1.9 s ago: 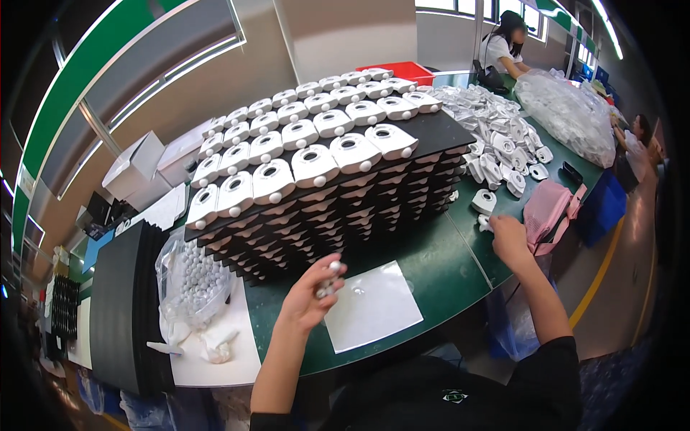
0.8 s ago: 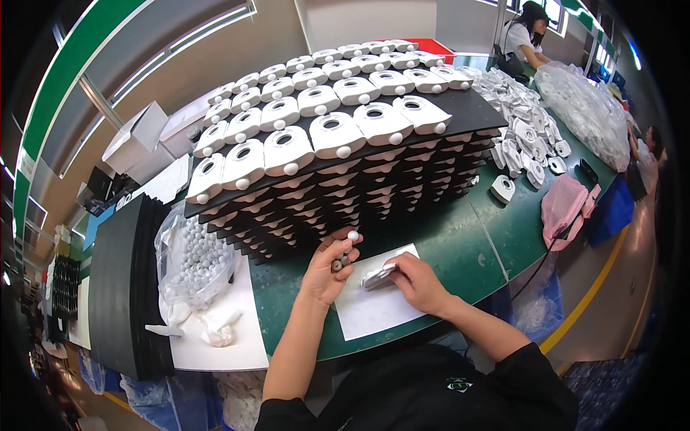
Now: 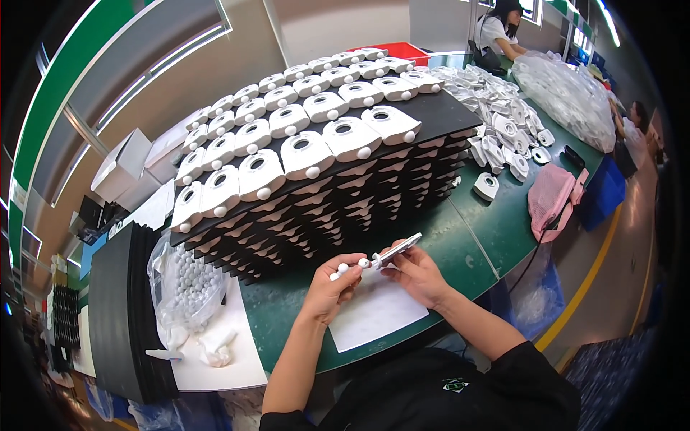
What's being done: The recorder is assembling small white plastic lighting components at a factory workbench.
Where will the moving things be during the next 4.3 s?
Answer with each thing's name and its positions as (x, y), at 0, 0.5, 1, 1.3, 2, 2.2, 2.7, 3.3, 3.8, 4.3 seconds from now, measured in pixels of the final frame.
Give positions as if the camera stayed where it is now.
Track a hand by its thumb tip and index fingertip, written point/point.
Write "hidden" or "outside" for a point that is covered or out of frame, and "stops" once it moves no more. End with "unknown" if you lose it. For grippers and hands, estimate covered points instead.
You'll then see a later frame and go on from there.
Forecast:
white plastic housing with round hole: (397, 250) (391, 252) (433, 158) (439, 110) (428, 113) stops
white plastic housing with round hole: (486, 186) (486, 186) (486, 186) (486, 186) (483, 187) (474, 216) (453, 250) (364, 280) (373, 278) (399, 250)
handful of small white round caps: (342, 270) (343, 273) (328, 275) (322, 269) (325, 274) (324, 275) (327, 273) (325, 275) (333, 275) (344, 270)
left hand: (361, 269)/(363, 258) (371, 278)/(364, 268) (320, 252)/(329, 265) (313, 246)/(325, 255) (317, 248)/(327, 250) (320, 250)/(330, 250) (328, 257)/(330, 244) (326, 250)/(331, 247) (336, 252)/(342, 246) (363, 272)/(362, 257)
right hand: (398, 256)/(393, 247) (394, 259)/(387, 252) (443, 175)/(444, 148) (447, 98)/(441, 97) (478, 198)/(483, 195) (480, 227)/(487, 222) (463, 252)/(462, 242) (380, 282)/(378, 273) (386, 279)/(382, 269) (400, 259)/(394, 245)

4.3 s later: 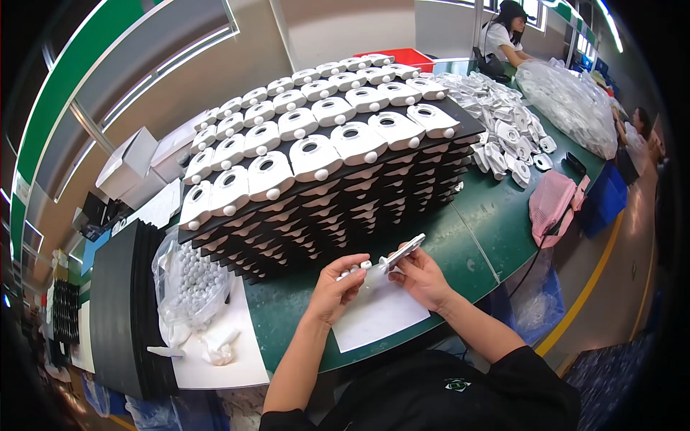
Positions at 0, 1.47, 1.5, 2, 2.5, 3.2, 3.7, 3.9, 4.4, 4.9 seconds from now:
white plastic housing with round hole: (402, 252) (485, 91) (485, 91) (456, 113) (458, 115) (458, 115) (458, 115) hidden hidden hidden
black foam sheet: (116, 306) (116, 306) (116, 306) (116, 306) (113, 312) (89, 232) (307, 77) (330, 109) (320, 120) (314, 117)
left hand: (367, 273)/(366, 259) (339, 261)/(336, 263) (337, 257)/(336, 262) (309, 258)/(313, 260) (125, 317)/(115, 323) (88, 288)/(90, 295) (227, 168)/(229, 150) (262, 180)/(260, 164) (155, 226)/(154, 224) (169, 224)/(184, 251)
right hand: (402, 261)/(397, 248) (485, 110)/(484, 93) (489, 102)/(486, 88) (463, 99)/(459, 110) (489, 175)/(484, 172) (472, 196)/(471, 190) (469, 198)/(467, 194) (468, 197)/(465, 195) (501, 144)/(497, 126) (482, 114)/(477, 97)

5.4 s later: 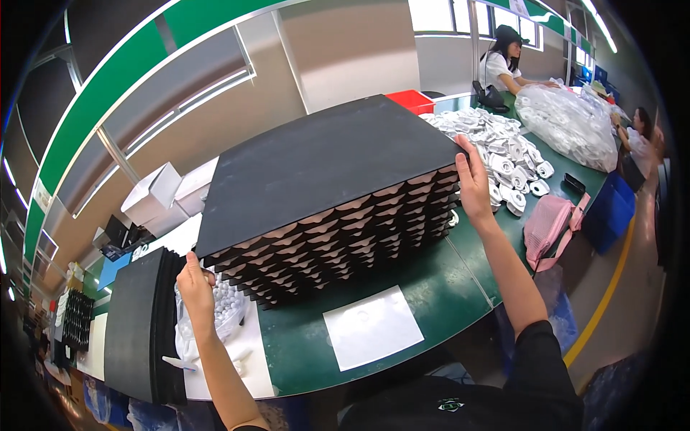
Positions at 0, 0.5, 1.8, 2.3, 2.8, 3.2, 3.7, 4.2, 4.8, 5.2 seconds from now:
white plastic housing with round hole: (453, 218) (456, 216) (372, 306) (371, 311) (396, 284) (396, 278) (397, 281) (382, 278) (305, 201) (225, 188)
handful of small white round caps: hidden (321, 326) (337, 296) (336, 302) (353, 291) (350, 301) (353, 302) (348, 302) (343, 303) (340, 303)
left hand: (188, 253)/(209, 272) (334, 307)/(343, 298) (342, 283)/(344, 276) (341, 281)/(346, 275) (356, 285)/(361, 283) (374, 299)/(375, 286) (376, 300)/(379, 288) (378, 307)/(372, 291) (348, 282)/(352, 273) (348, 278)/(354, 276)
right hand: (463, 155)/(462, 137) (468, 230)/(461, 219) (388, 306)/(385, 302) (386, 309)/(384, 304) (399, 289)/(395, 283) (402, 283)/(395, 275) (402, 283)/(396, 277) (392, 283)/(387, 277) (331, 208)/(320, 200) (226, 178)/(234, 175)

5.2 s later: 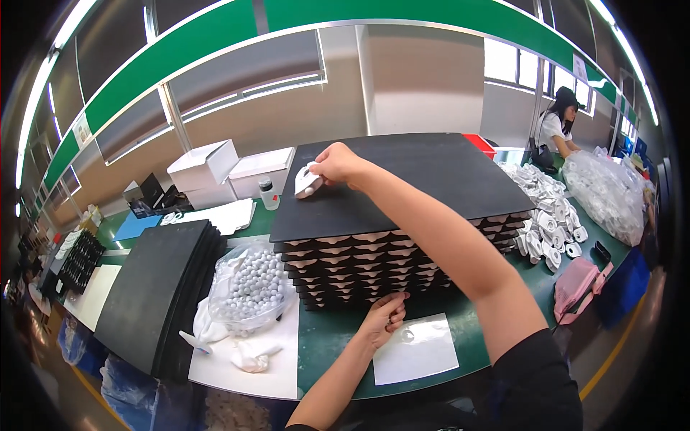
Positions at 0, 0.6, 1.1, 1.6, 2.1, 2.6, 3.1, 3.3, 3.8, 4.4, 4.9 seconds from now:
white plastic housing with round hole: hidden hidden hidden (519, 288) (520, 291) (421, 327) (417, 332) (412, 339) (447, 308) (438, 309) (430, 304)
handful of small white round caps: (387, 319) (384, 319) (388, 313) (396, 313) (397, 314) (400, 297) (398, 297) (398, 297) (394, 317) stops
left hand: (401, 297)/(405, 296) (392, 306)/(397, 291) (387, 292)/(398, 302) (402, 304)/(403, 292) (403, 300)/(410, 295) (400, 299)/(401, 290) (397, 297)/(400, 290) (397, 298)/(400, 291) (420, 316)/(420, 306) (426, 329)/(424, 317) (425, 337)/(425, 304)
right hand: (308, 170)/(315, 170) (479, 103)/(477, 95) (526, 270)/(533, 255) (532, 290)/(529, 279) (523, 287)/(526, 285) (433, 330)/(430, 325) (428, 333)/(427, 328) (425, 339)/(424, 332) (449, 313)/(443, 307) (447, 315)/(440, 309) (444, 301)/(439, 294)

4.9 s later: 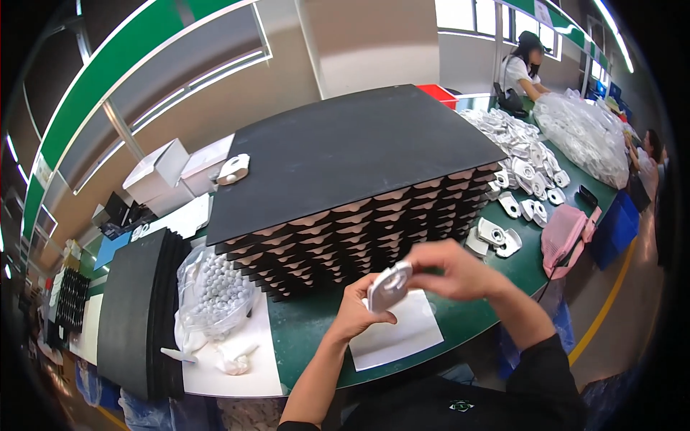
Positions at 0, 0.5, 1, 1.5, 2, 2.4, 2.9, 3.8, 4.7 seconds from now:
white plastic housing with round hole: (389, 287) (262, 160) stops
white plastic housing with round hole: (477, 242) (477, 242) (477, 242) (473, 263) (463, 289) (391, 307) (388, 311) (421, 282) (375, 260)
handful of small white round caps: (363, 300) (360, 299) (357, 303) (355, 307) (368, 280) (362, 274) (360, 273) hidden (361, 300)
left hand: (397, 317)/(391, 281) (365, 278)/(372, 272) (356, 273)/(366, 283) (370, 281)/(379, 271) (363, 277)/(370, 277) (359, 276)/(363, 266) (356, 275)/(362, 266) (392, 300)/(392, 288) (384, 302)/(380, 273)
right hand: (406, 281)/(399, 274) (268, 150)/(273, 153) (492, 176)/(492, 170) (482, 276)/(492, 272) (476, 290)/(475, 283) (404, 310)/(401, 303) (402, 312)/(400, 305) (423, 286)/(420, 279) (397, 259)/(393, 250)

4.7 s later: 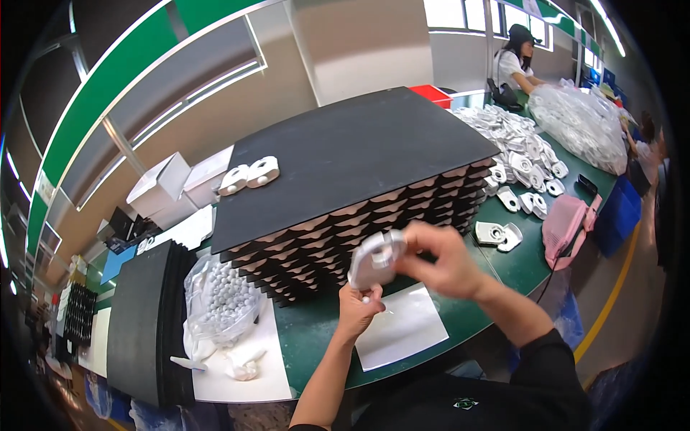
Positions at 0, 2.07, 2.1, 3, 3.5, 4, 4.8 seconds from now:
white plastic housing with round hole: (376, 259) (289, 152) stops
white plastic housing with round hole: (489, 233) (490, 235) (491, 236) (393, 306) (392, 314) (422, 281) (422, 279)
handful of small white round caps: (365, 300) (361, 289) (362, 289) (361, 285) (362, 288) (380, 282) (396, 291)
left hand: (388, 301)/(384, 272) (356, 274)/(372, 278) (356, 275)/(372, 277) (360, 274)/(366, 270) (364, 276)/(368, 266) (384, 287)/(380, 278) (399, 300)/(397, 285)
right hand: (398, 257)/(393, 247) (495, 241)/(496, 220) (495, 242)/(497, 225) (404, 309)/(402, 302) (404, 313)/(402, 305) (425, 284)/(420, 279) (427, 282)/(422, 275)

